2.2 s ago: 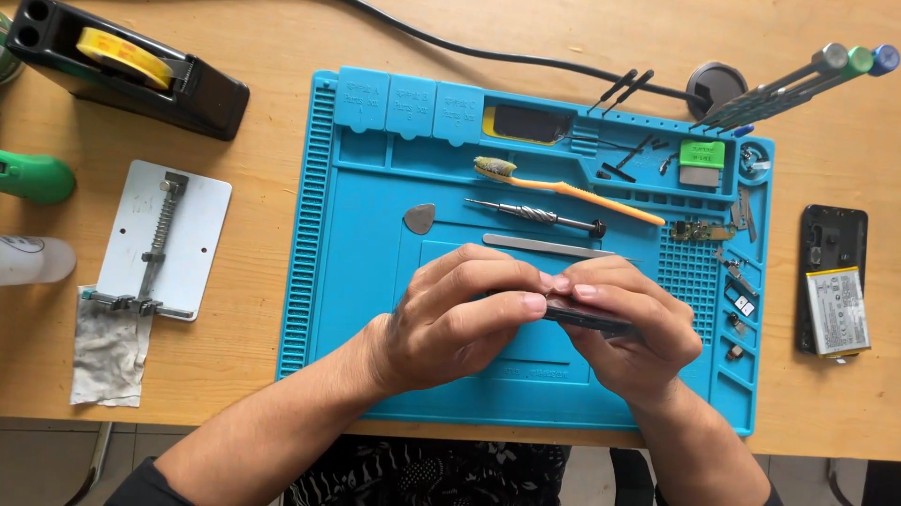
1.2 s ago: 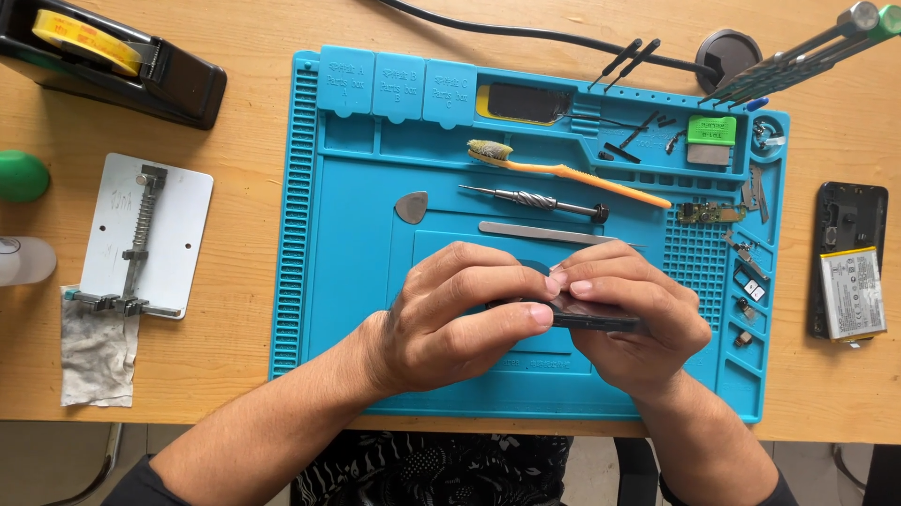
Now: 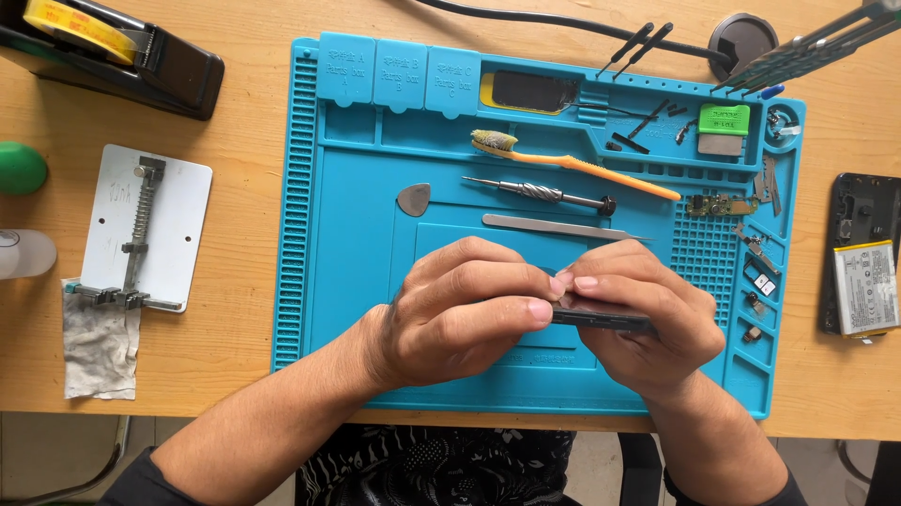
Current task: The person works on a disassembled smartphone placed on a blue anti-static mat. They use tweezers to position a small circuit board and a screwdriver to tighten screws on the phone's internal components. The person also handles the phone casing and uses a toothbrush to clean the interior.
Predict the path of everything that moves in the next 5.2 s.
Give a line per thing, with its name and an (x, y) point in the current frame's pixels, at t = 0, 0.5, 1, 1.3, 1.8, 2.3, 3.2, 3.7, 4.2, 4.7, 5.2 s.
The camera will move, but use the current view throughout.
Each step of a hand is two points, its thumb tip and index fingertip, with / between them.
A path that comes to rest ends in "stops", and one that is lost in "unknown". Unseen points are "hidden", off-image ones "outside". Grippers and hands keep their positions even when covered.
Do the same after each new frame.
opened smartphone chassis: (574, 311) (564, 311) (543, 302) (540, 296) (543, 301) (536, 302) (535, 273) (516, 276) (459, 277) (457, 277) (411, 307)
left hand: (541, 305)/(552, 321) (539, 306)/(547, 317) (508, 313)/(492, 277) (507, 306)/(499, 267) (527, 288)/(509, 213) (544, 284)/(586, 265) (530, 280)/(490, 135) (497, 289)/(478, 177) (436, 266)/(439, 206) (464, 366)/(444, 297) (378, 360)/(396, 287)
right hand: (559, 293)/(570, 291) (571, 300)/(576, 295) (583, 313)/(589, 296) (577, 306)/(572, 286) (572, 304)/(557, 268) (559, 282)/(544, 232) (562, 257)/(547, 195) (527, 268)/(585, 150) (498, 290)/(493, 249) (491, 296)/(495, 262) (573, 251)/(573, 224)

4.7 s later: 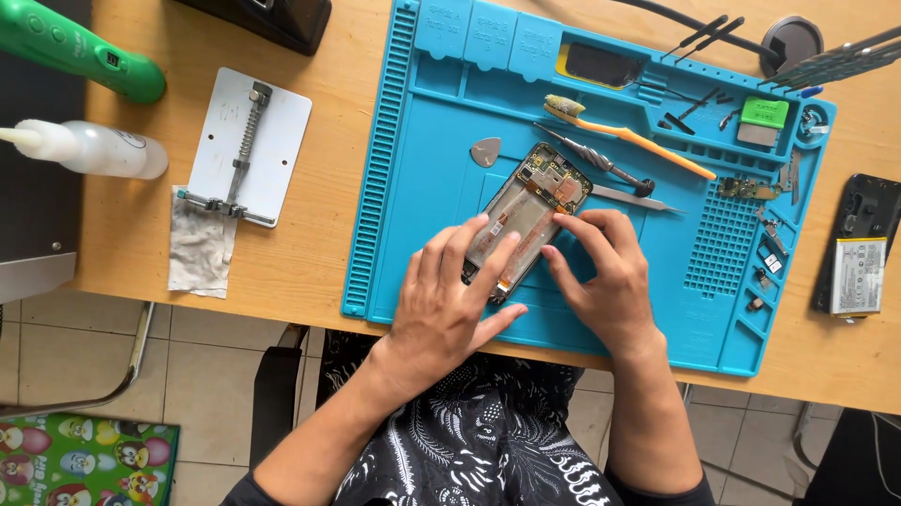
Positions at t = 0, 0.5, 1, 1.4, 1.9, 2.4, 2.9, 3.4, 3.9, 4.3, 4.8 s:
opened smartphone chassis: (524, 224) (483, 245) (493, 252) stops
metal tweezers: (621, 197) (606, 194) (657, 225) (706, 319) (583, 292) (572, 288) (567, 288) (566, 290) (559, 288) (560, 288) (541, 297)
left hand: (521, 301)/(518, 237) (443, 290)/(480, 223) (479, 299)/(500, 254) (486, 289)/(504, 263) (489, 288)/(507, 259) (490, 287)/(500, 275) (483, 287)/(510, 279) (484, 291)/(520, 255) (486, 293)/(516, 250) stops
right hand: (548, 245)/(557, 215) (621, 214)/(626, 189) (678, 255)/(667, 235) (688, 313)/(685, 302) (588, 297)/(583, 289) (573, 290)/(583, 295) (567, 288)/(570, 290) (568, 288)/(568, 292) (560, 286)/(557, 289) (559, 286)/(558, 288) (539, 299)/(539, 298)

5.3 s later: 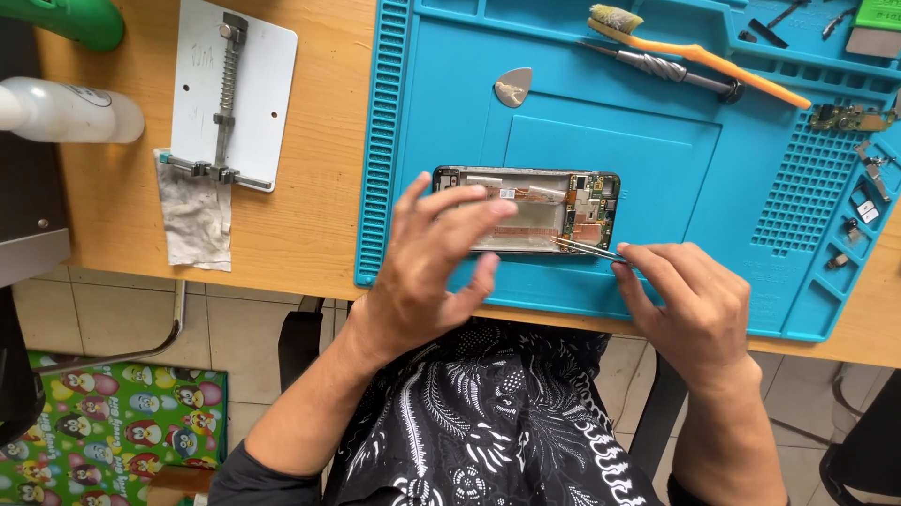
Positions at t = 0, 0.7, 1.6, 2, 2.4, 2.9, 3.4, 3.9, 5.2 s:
opened smartphone chassis: (524, 211) (522, 211) (525, 208) (525, 211) (525, 211) (537, 211) (529, 219) (621, 248) (712, 447)
metal tweezers: (622, 260) (554, 246) (522, 263) (658, 237) (693, 224) (737, 243) stops
left hand: (497, 252)/(506, 211) (490, 252)/(490, 202) (493, 251)/(491, 202) (491, 250)/(482, 234) (493, 261)/(481, 258) (528, 278)/(529, 205) (509, 260)/(548, 192) (607, 305)/(593, 198) (617, 387)/(635, 382)
right hand: (618, 256)/(622, 253) (557, 235)/(561, 241) (533, 265)/(535, 259) (652, 227)/(655, 224) (695, 216)/(697, 217) (562, 234)/(554, 208) (612, 224)/(630, 184) (593, 263)/(651, 184) (691, 436)/(763, 408)

